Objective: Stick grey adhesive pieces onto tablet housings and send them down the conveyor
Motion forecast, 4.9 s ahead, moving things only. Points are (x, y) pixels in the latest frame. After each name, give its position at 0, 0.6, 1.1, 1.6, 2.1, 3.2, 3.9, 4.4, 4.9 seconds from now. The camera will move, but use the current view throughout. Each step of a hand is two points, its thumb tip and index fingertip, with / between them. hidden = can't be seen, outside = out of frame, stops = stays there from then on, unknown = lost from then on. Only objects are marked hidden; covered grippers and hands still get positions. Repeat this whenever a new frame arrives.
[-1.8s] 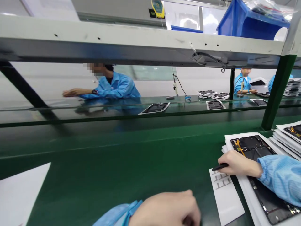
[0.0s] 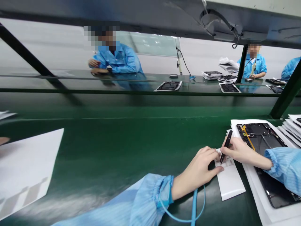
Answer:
black tweezers: (227, 146) (226, 146) (226, 146) (226, 146) (226, 146) (259, 139) (300, 195) outside outside
white backing sheet of adhesive pieces: (229, 175) (229, 175) (229, 176) (229, 175) (229, 176) (228, 173) (224, 160) stops
small grey adhesive piece: hidden hidden hidden hidden hidden (241, 163) (264, 181) stops
left hand: (221, 170)/(218, 167) (221, 167)/(217, 166) (220, 167)/(218, 166) (221, 173)/(218, 166) (221, 173)/(219, 166) (221, 170)/(221, 164) (249, 195)/(256, 194) (249, 192)/(264, 191) (248, 194)/(263, 193)
right hand: (220, 150)/(222, 153) (221, 150)/(222, 153) (221, 150)/(223, 155) (222, 149)/(223, 153) (222, 149)/(222, 151) (245, 142)/(253, 147) (288, 183)/(285, 197) (291, 184)/(287, 194) (289, 183)/(288, 194)

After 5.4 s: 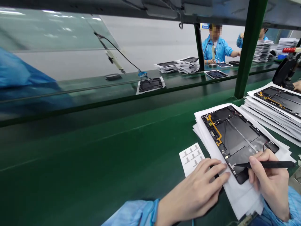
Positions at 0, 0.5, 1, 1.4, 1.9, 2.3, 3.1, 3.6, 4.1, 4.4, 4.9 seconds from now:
black tweezers: (266, 164) (272, 171) (270, 172) (271, 172) (270, 173) (272, 172) (265, 169) (264, 168) (264, 168) (261, 166) (262, 165)
small grey adhesive piece: (233, 166) (237, 173) stops
left hand: (217, 185)/(230, 178) (228, 193)/(239, 188) (227, 190)/(238, 187) (226, 190)/(236, 186) (227, 187)/(238, 179) (229, 188)/(238, 181) (228, 190)/(239, 182) (228, 190)/(239, 183) (227, 188)/(238, 182) stops
right hand: (250, 156)/(255, 168) (257, 162)/(262, 178) (255, 163)/(259, 179) (255, 163)/(260, 182) (254, 163)/(258, 182) (255, 163)/(257, 179) (249, 161)/(253, 176) (249, 161)/(252, 175) (249, 161)/(253, 174) (247, 160)/(250, 172) (249, 159)/(251, 172)

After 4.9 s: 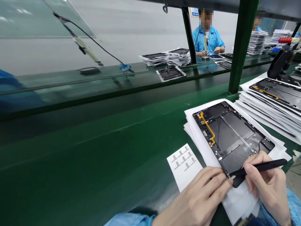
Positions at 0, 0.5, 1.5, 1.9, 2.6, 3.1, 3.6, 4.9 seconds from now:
left hand: (221, 195)/(234, 185) (223, 195)/(234, 186) (221, 195)/(233, 186) (220, 195)/(233, 187) (222, 196)/(234, 187) (223, 197)/(234, 187) (224, 195)/(234, 186) (211, 183)/(229, 175)

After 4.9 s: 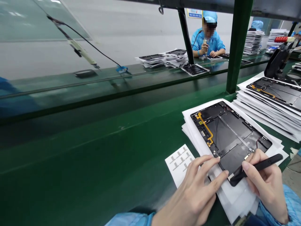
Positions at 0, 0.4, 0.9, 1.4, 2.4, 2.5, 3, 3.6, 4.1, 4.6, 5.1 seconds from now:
black tweezers: (259, 166) (259, 168) (259, 172) (260, 170) (247, 161) (248, 160) (255, 158) (253, 157) (253, 157) (257, 154) (256, 157)
left hand: (209, 183)/(227, 174) (210, 181)/(227, 176) (213, 183)/(227, 176) (212, 189)/(229, 176) (212, 192)/(227, 183) (212, 193)/(227, 182) (213, 189)/(229, 180) stops
right hand: (244, 160)/(248, 176) (243, 162)/(248, 180) (244, 166)/(246, 182) (246, 168)/(247, 181) (237, 166)/(238, 171) (240, 162)/(240, 168) (244, 157)/(245, 166) (242, 156)/(243, 164) (242, 156)/(243, 164) (247, 151)/(249, 160) (244, 157)/(246, 165)

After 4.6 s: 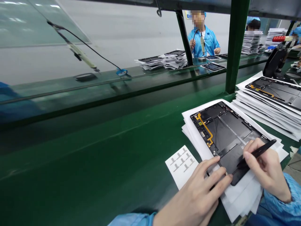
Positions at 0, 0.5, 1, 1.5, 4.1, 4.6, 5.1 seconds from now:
black tweezers: (256, 153) (255, 156) (253, 155) (265, 145) hidden hidden hidden
black tablet housing on white sheet: (229, 139) (229, 139) (229, 139) (229, 139) (181, 90) (140, 110) (42, 136)
white backing sheet of adhesive pieces: (182, 166) (182, 166) (182, 166) (182, 166) (182, 166) (182, 166) (192, 179)
left hand: (215, 188)/(232, 180) (215, 189)/(231, 180) (216, 188)/(232, 180) (216, 189)/(232, 179) (143, 83)/(138, 82) (114, 107)/(104, 104) (186, 186)/(190, 162)
right hand: (247, 151)/(248, 159) (244, 156)/(246, 164) (243, 154)/(245, 162) (252, 144)/(255, 152) unknown

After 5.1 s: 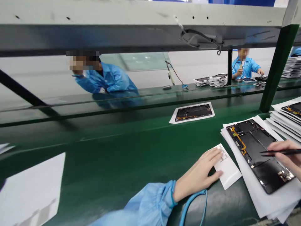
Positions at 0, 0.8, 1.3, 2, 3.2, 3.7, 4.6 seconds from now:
black tweezers: hidden (222, 142) (222, 141) (222, 142) (296, 168) (294, 174) (294, 175)
white backing sheet of adhesive pieces: (225, 167) (223, 168) (224, 168) (223, 168) (225, 153) stops
small grey adhesive piece: hidden hidden hidden hidden (262, 171) (263, 179) (263, 179)
left hand: (219, 171)/(224, 155) (219, 166)/(221, 149) (220, 164)/(221, 151) (220, 166)/(222, 153) (245, 178)/(251, 180) (245, 184)/(262, 188) (246, 185)/(262, 184)

